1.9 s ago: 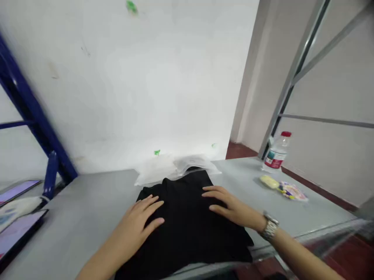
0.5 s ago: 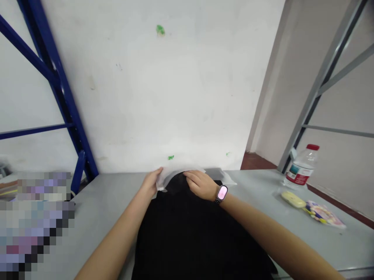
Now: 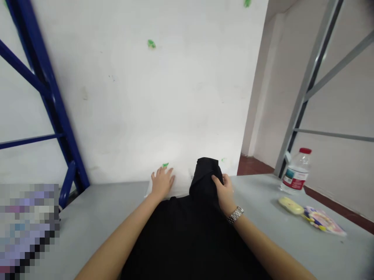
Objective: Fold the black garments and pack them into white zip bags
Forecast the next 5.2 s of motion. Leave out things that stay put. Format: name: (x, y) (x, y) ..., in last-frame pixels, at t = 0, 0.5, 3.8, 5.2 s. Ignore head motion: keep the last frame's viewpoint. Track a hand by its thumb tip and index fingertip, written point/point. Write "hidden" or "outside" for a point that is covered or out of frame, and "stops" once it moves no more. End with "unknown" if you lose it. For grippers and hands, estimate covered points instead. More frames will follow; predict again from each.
white translucent zip bag: (211, 184) (211, 184) (211, 184) (186, 197)
black garment: (206, 180) (211, 179) (193, 247) (193, 247)
black garment: (209, 182) (209, 182) (209, 182) (187, 193)
left hand: (173, 175)/(172, 167) (179, 179)/(178, 173) (150, 279)/(157, 264) (166, 192)/(172, 193)
right hand: (214, 174)/(217, 179) (216, 176)/(221, 180) (239, 214)/(232, 197) (204, 186)/(208, 185)

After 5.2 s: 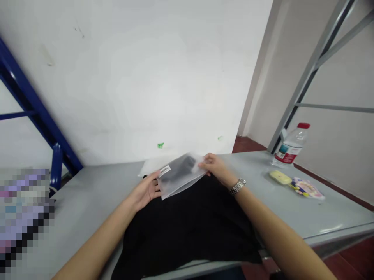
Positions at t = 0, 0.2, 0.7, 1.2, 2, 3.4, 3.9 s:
white translucent zip bag: (181, 174) (180, 175) (178, 176) (182, 180) (168, 163) (164, 164) (164, 164)
black garment: (182, 171) (180, 172) (181, 178) (181, 181) (208, 154) (168, 196) (182, 197)
left hand: (160, 171)/(167, 172) (166, 179)/(167, 177) (168, 183)/(169, 179) (168, 178)/(173, 183) (162, 172)/(164, 169) (143, 163)/(145, 170) (159, 195)/(166, 174)
right hand: (200, 163)/(204, 162) (196, 166)/(200, 156) (188, 182)/(179, 173) (186, 185)/(183, 182) (211, 155)/(214, 158) (205, 165)/(206, 168) (205, 171)/(200, 162)

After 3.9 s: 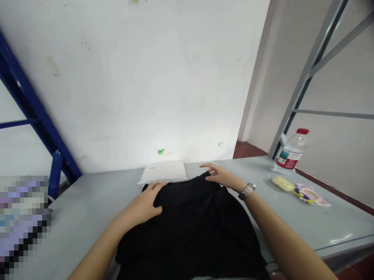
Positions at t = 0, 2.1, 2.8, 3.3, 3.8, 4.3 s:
black garment: (184, 206) (190, 225) (192, 215) (191, 218) (193, 216) (194, 215)
left hand: (160, 205)/(167, 181) (146, 182)/(144, 184) (165, 189)/(165, 179) (137, 229)/(139, 235) (162, 193)/(162, 189) (176, 185)/(179, 175)

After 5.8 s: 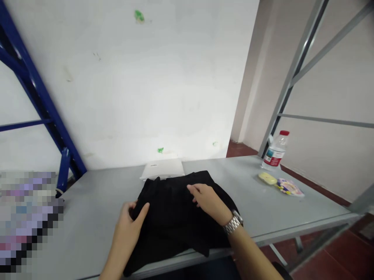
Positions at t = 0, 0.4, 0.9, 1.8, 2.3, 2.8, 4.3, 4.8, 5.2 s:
white translucent zip bag: (163, 169) (163, 169) (163, 169) (163, 169) (163, 169) hidden (176, 172) (193, 167) (204, 163)
black garment: (172, 206) (174, 208) (163, 207) (161, 197) (166, 195) (168, 164) (180, 169) (195, 166) (206, 165)
left hand: (148, 203)/(140, 207) (146, 204)/(146, 196) (146, 206)/(150, 197) (168, 216)/(155, 200) (162, 207)/(154, 187) (164, 163)/(160, 159) (180, 186)/(183, 189) (160, 256)/(168, 223) unknown
right hand: (192, 187)/(193, 191) (201, 200)/(208, 201) (171, 197)/(173, 203) (167, 203)/(167, 194) (164, 221)/(168, 197) (180, 164)/(173, 162) (177, 175)/(177, 172) unknown

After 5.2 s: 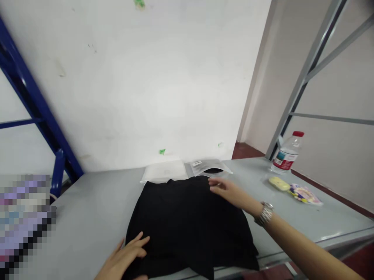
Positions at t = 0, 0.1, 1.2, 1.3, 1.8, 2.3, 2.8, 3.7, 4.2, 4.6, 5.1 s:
black garment: (187, 220) (187, 220) (189, 216) (191, 218) (197, 212) (197, 167) (168, 179) (182, 194) (180, 186) (183, 179) (196, 172)
right hand: (211, 189)/(207, 183) (217, 238)/(205, 204) (214, 181)/(212, 181) (223, 192)/(220, 193) (227, 208)/(223, 195) (209, 168)/(210, 165) (175, 193)/(177, 192) (180, 204)/(175, 189) (188, 194)/(185, 183) (189, 184)/(189, 174) (203, 170)/(202, 166)

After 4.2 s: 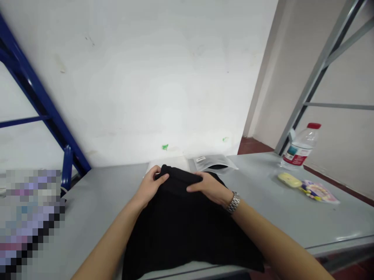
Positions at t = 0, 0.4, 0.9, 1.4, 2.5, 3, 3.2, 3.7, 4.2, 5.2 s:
white translucent zip bag: (167, 163) (167, 163) (162, 170) (168, 171) (175, 174) (194, 166) (201, 164) (213, 159) stops
black garment: (180, 181) (184, 174) (198, 167) (185, 192) (187, 172) (198, 167) (203, 165) (213, 160) stops
left hand: (169, 173)/(165, 176) (168, 170)/(167, 175) (159, 172)/(160, 175) (169, 177)/(171, 178) (186, 192)/(191, 178) (181, 214)/(183, 205) (147, 263)/(153, 228) (134, 252)/(143, 242) (135, 243)/(135, 250) (162, 186)/(158, 184)
right hand: (189, 189)/(186, 179) (190, 179)/(190, 169) (206, 165)/(204, 161) (187, 185)/(183, 180) (191, 179)/(189, 170) unknown

